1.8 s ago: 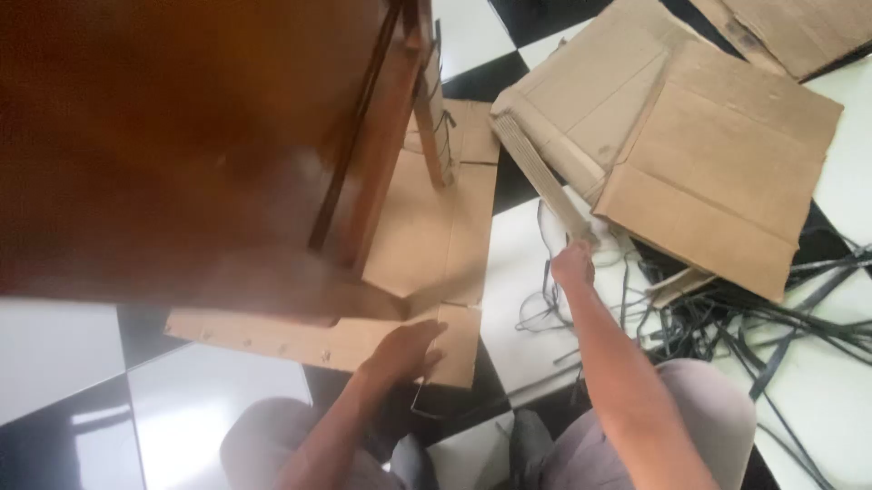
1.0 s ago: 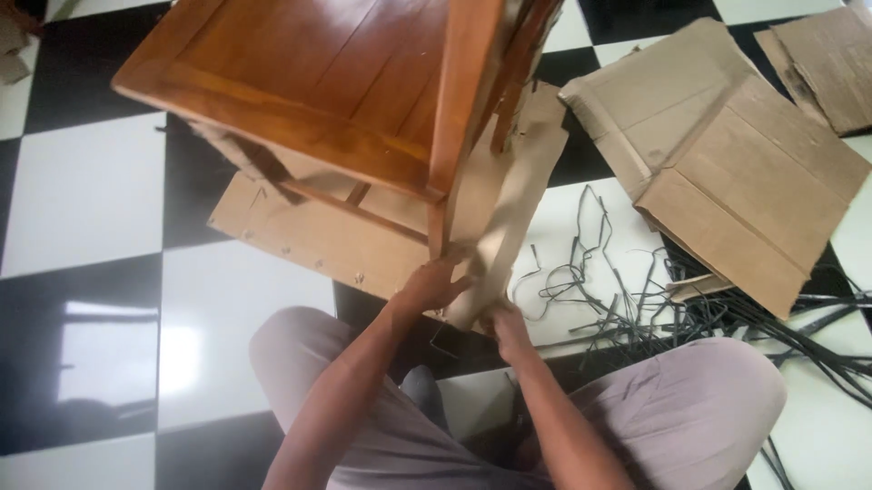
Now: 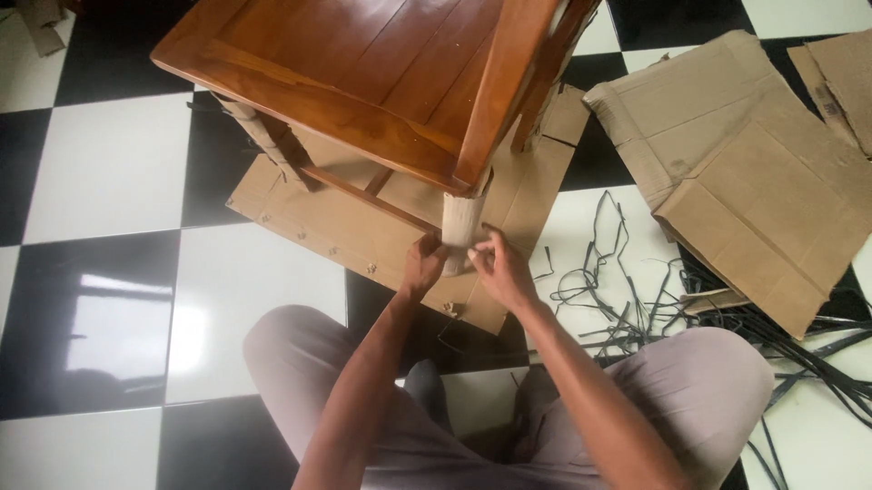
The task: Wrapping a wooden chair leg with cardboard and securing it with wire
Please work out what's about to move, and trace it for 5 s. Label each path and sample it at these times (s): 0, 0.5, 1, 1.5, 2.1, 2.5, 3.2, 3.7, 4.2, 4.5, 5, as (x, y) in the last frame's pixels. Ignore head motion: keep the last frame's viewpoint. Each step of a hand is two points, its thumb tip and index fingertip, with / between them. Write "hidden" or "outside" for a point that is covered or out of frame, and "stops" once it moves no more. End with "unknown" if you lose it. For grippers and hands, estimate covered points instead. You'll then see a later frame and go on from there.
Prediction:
narrow cardboard strip: (461, 229) (456, 228) (461, 234) (461, 234) (461, 234) (461, 234) (464, 224) (453, 214) (455, 204) stops
black tie wire: hidden hidden hidden (508, 307) (481, 286) (485, 280) (479, 234) (447, 210) (455, 205) (456, 201) (455, 193)
left hand: (450, 247)/(450, 245) (447, 254)/(447, 245) (462, 307)/(452, 302) (473, 311)/(477, 304) (479, 284)/(478, 286) (490, 279)/(494, 284) (469, 238)/(447, 224) (435, 205)/(429, 182) (460, 201)/(447, 183) (462, 199)/(442, 178) (467, 192)/(453, 186)
right hand: (469, 251)/(483, 224) (463, 252)/(479, 229) (503, 300)/(513, 298) (512, 315)/(511, 304) (489, 300)/(486, 301) (482, 294)/(487, 286) (498, 239)/(504, 223) (442, 214)/(476, 202) (456, 210)/(474, 191) (462, 207)/(468, 187) (491, 169)/(479, 167)

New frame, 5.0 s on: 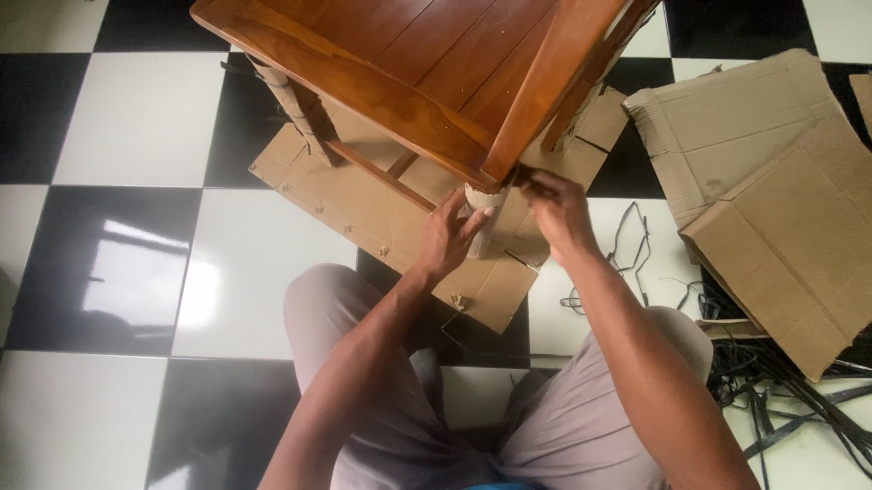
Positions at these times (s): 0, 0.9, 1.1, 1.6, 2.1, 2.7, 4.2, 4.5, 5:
left hand: (498, 209)/(484, 199) (496, 213)/(446, 155) (460, 196)/(438, 155) (460, 186)/(460, 167) (451, 192)/(456, 196) (461, 216)/(463, 214) (474, 225)/(476, 233) (476, 229)/(479, 232) (483, 232)/(484, 232)
right hand: (527, 188)/(514, 184) (467, 204)/(500, 180) (460, 208)/(497, 182) (466, 207)/(497, 182) (464, 206)/(499, 180) (467, 209)/(500, 184) (492, 211)/(507, 198) (485, 208)/(505, 189) (498, 227)/(493, 228)

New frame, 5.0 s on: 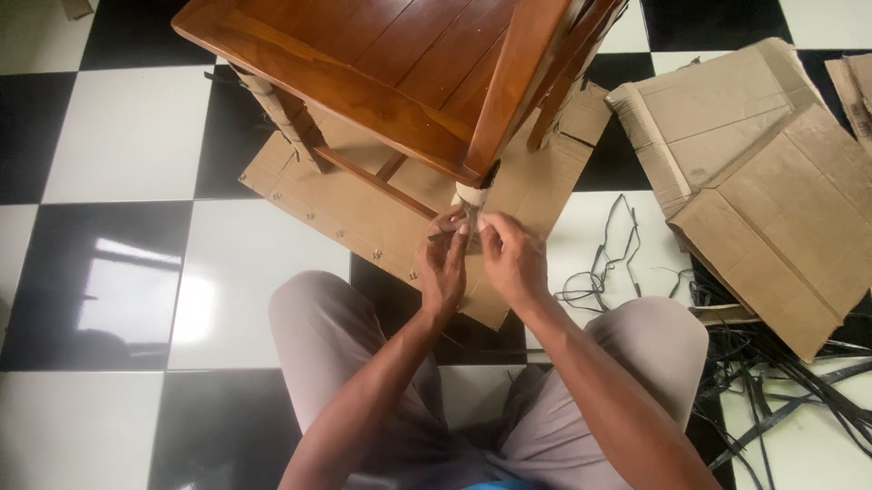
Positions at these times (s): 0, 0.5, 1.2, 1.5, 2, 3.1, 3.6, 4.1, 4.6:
left hand: (469, 227)/(470, 227) (465, 230)/(467, 231) (475, 240)/(473, 232) (474, 251)/(473, 246) (460, 218)/(465, 222) (460, 226)/(463, 231) (469, 223)/(470, 226) (468, 210)/(472, 212) (469, 227)/(471, 210)
right hand: (484, 222)/(479, 223) (465, 256)/(466, 265) (460, 214)/(463, 208) (466, 221)/(464, 214) (470, 233)/(465, 225) (473, 230)/(465, 228) (480, 224)/(473, 220) (476, 218)/(477, 220) (482, 215)/(481, 215)

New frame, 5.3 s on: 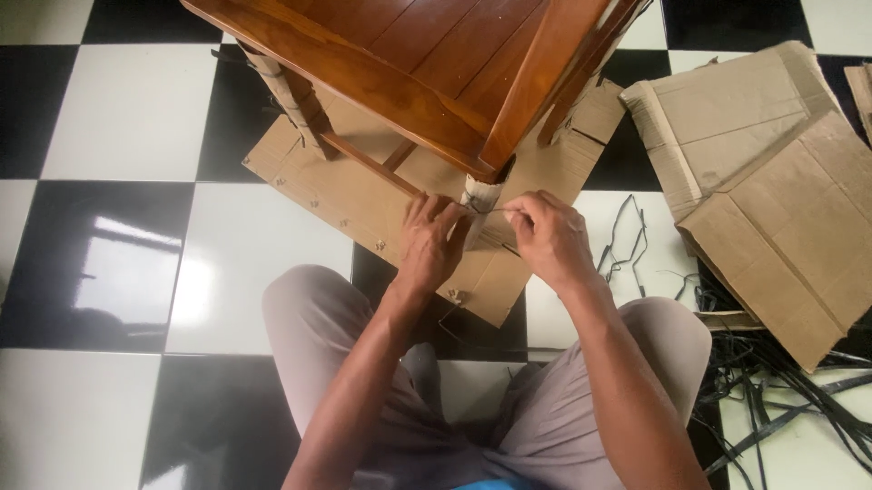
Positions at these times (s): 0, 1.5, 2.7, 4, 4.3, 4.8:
left hand: (471, 216)/(467, 218) (448, 212)/(457, 211) (473, 230)/(479, 222) (479, 206)/(479, 205) (481, 208)/(483, 206) (483, 214)/(483, 202)
right hand: (513, 210)/(510, 210) (505, 203)/(488, 210) (493, 209)/(479, 201) (491, 209)/(493, 206) (489, 206)/(487, 204) (490, 210)/(479, 200)

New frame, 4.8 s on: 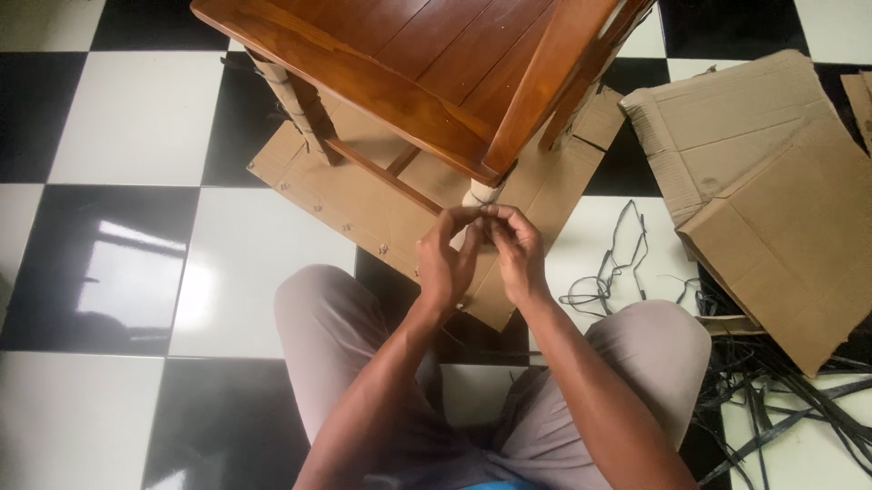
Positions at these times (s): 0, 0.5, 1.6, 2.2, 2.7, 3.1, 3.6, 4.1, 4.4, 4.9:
black tie wire: (585, 291) (585, 291) (585, 291) (585, 291) (597, 295) (594, 291) (570, 307) (556, 287) (545, 283) (512, 259)
left hand: (482, 224)/(482, 211) (472, 208)/(474, 202) (460, 205)/(461, 204) (501, 317)/(497, 310) (501, 338)/(501, 331) (506, 325)/(506, 321) (530, 311)/(537, 303) (515, 281)/(518, 287) (501, 271)/(503, 274) (467, 244)/(470, 249)
right hand: (489, 219)/(479, 209) (484, 214)/(484, 206) (506, 233)/(506, 232) (592, 287)/(594, 282) (570, 334)/(568, 321) (563, 311)/(566, 317) (539, 315)/(534, 309) (551, 285)/(551, 285) (548, 278)/(545, 289) (539, 259)/(544, 264)

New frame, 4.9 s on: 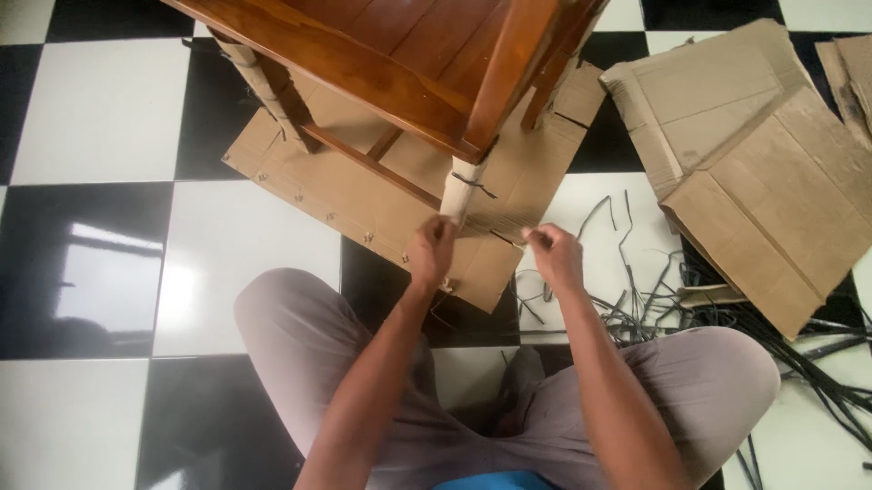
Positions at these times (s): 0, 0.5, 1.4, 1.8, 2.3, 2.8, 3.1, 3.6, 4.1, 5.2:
black tie wire: (490, 227) (489, 211) (485, 178) (442, 210) (449, 218) (445, 216) (442, 204) (448, 204) (447, 205) (456, 203)
left hand: (451, 224)/(453, 229) (445, 169)/(443, 167) (423, 196)/(418, 199) (446, 231)/(448, 231) (461, 234)/(461, 235) (457, 231)/(455, 230) (460, 236)/(460, 234) (449, 238)/(454, 233) (432, 202)/(453, 208) (459, 226)/(456, 234)
right hand: (523, 236)/(528, 241) (489, 173)/(487, 173) (497, 187)/(495, 188) (492, 220)/(487, 221) (462, 245)/(457, 246) (480, 229)/(477, 230) (453, 212)/(455, 206) (471, 220)/(462, 211) (466, 219)/(466, 216) (483, 213)/(477, 208)

